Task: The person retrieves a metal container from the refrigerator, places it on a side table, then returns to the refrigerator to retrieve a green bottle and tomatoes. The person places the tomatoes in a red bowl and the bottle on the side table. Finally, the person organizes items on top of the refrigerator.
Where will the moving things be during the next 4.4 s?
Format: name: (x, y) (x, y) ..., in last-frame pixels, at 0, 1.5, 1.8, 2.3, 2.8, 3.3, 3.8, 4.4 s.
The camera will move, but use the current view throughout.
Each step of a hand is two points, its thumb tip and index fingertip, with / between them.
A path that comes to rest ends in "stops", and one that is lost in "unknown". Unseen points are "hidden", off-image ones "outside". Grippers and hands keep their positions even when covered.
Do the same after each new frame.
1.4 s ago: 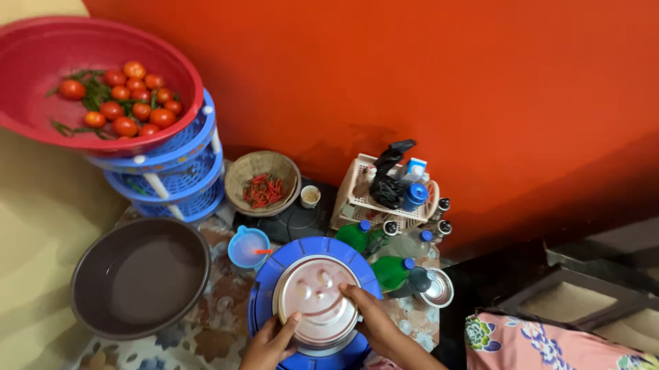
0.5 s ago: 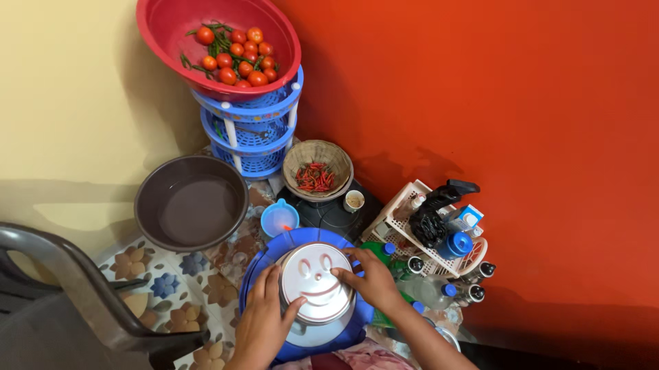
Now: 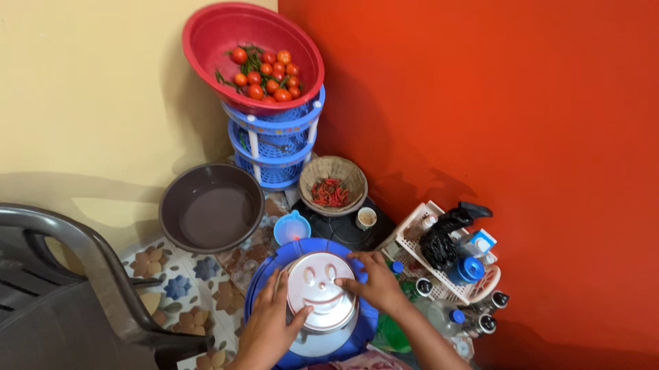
left hand: (309, 308)/(281, 268) outside outside unknown
right hand: (338, 282)/(351, 258) outside/(73, 362) outside unknown

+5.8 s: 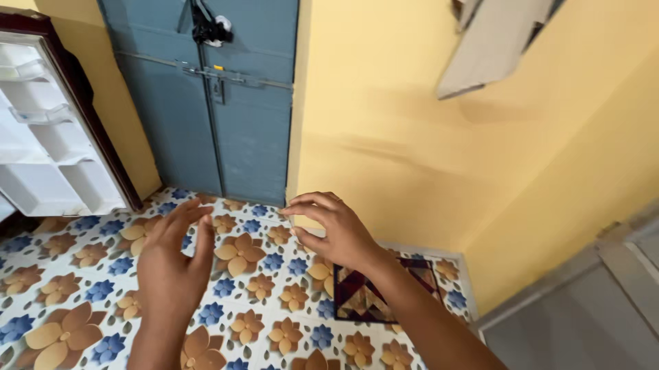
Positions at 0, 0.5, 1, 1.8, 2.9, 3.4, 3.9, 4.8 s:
left hand: (207, 218)/(206, 211) (240, 160)/(236, 155) (241, 143)/(229, 140) (175, 147)/(166, 148) (8, 143)/outside outside outside outside
right hand: (292, 234)/(283, 214) (287, 151)/(283, 146) (303, 108)/(299, 107) (216, 102)/(213, 101) (79, 81)/(76, 79) (48, 61)/(45, 59) (22, 37)/(20, 35) outside

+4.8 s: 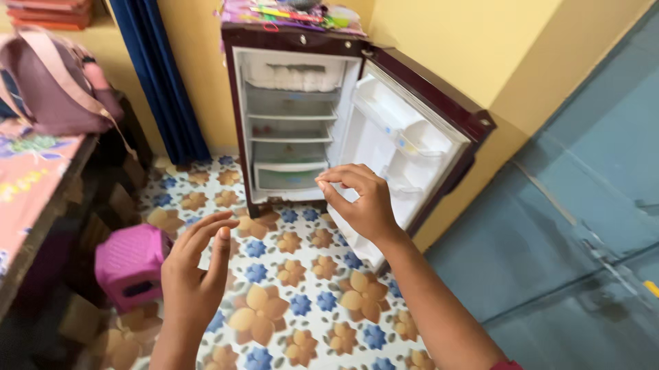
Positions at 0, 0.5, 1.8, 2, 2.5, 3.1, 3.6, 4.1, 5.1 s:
left hand: (227, 230)/(232, 220) (143, 171)/(153, 169) (100, 129)/(108, 129) (115, 112)/(123, 113) (161, 88)/(166, 89) (214, 85)/(218, 90) (228, 89)/(231, 92) (231, 69)/(235, 73) (262, 101)/(264, 104)
right hand: (323, 185)/(321, 181) (245, 150)/(246, 146) (225, 117)/(225, 114) (224, 103)/(226, 102) (258, 87)/(258, 85) (298, 77)/(297, 76) (299, 81)/(298, 80) (288, 71)/(288, 71) (297, 103)/(297, 102)

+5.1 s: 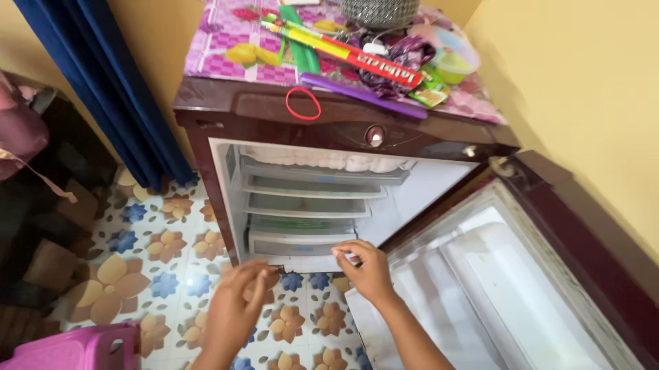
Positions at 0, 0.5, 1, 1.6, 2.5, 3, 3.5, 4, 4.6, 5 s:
clear crisper drawer with white rim: (299, 247) (299, 247) (301, 241) (299, 241) (299, 258) (300, 259) (301, 258) (300, 259) (300, 259) (301, 266)
left hand: (262, 277)/(266, 271) (285, 263)/(285, 260) (277, 242)/(273, 230) (279, 242)/(273, 226) (272, 262)/(269, 248) (282, 262)/(269, 249) (282, 262)/(270, 250) (281, 264)/(269, 251) (281, 263)/(269, 252) (283, 274)/(271, 262)
right hand: (336, 254)/(335, 249) (315, 255)/(316, 249) (317, 252)/(321, 231) (312, 248)/(317, 229) (315, 265)/(317, 254) (303, 237)/(304, 225) (311, 230)/(305, 222) (309, 242)/(305, 234) (295, 268)/(304, 257) (296, 276)/(304, 264)

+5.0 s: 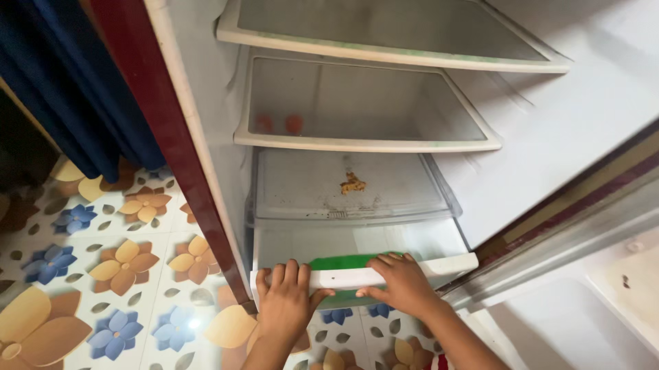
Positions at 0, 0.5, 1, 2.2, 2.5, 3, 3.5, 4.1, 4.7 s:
green plastic bottle with blue cap: (345, 265) (330, 269) (336, 279) (380, 255) (384, 255) (400, 259) (434, 208) (531, 269) outside
clear crisper drawer with white rim: (360, 275) (363, 274) (364, 277) (365, 277) (365, 278) (359, 299) (365, 266) (353, 233) (364, 240)
left hand: (332, 293)/(304, 270) (328, 290)/(301, 263) (331, 293)/(303, 268) (329, 292)/(302, 274) (325, 296)/(303, 272) (320, 323)/(300, 297) (333, 277)/(309, 251) (317, 232)/(303, 200) outside
right hand: (360, 295)/(370, 270) (279, 269)/(279, 267) (288, 281)/(288, 280) (329, 257)/(341, 253) (332, 259)/(336, 255) (388, 233)/(390, 232) (483, 145)/(479, 163) (633, 179)/(628, 200) outside

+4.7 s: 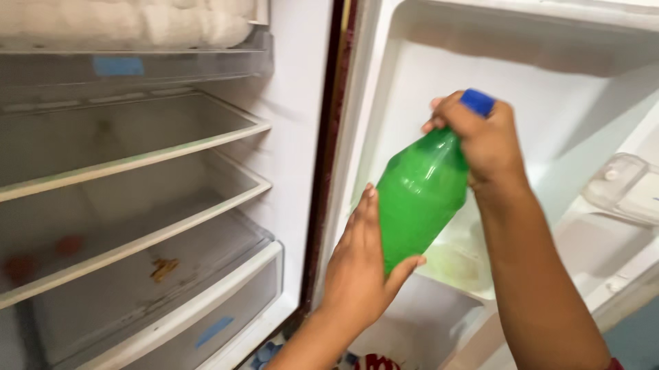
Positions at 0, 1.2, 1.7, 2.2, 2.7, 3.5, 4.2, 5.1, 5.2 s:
green plastic bottle with blue cap: (424, 192) (422, 167) (399, 225) (399, 225) (399, 225) (399, 225) (399, 225) hidden hidden
clear crisper drawer with white rim: (196, 324) (196, 324) (205, 323) (197, 323) (208, 344) (202, 332) (192, 333) (185, 336) (185, 336)
left hand: (422, 259)/(368, 191) (392, 228)/(370, 196) (204, 322)/(175, 294) (162, 340)/(156, 318) (190, 301)/(126, 332) (117, 318)/(143, 326) (164, 329)/(108, 318) (161, 335)/(122, 346) (158, 335)/(118, 343)
right hand: (439, 103)/(439, 115) (425, 197)/(478, 167) (268, 302)/(263, 286) (203, 295)/(201, 280) (219, 309)/(224, 308) (204, 339)/(197, 325) (184, 311)/(191, 284) (128, 277)/(135, 269) (120, 259)/(127, 261)

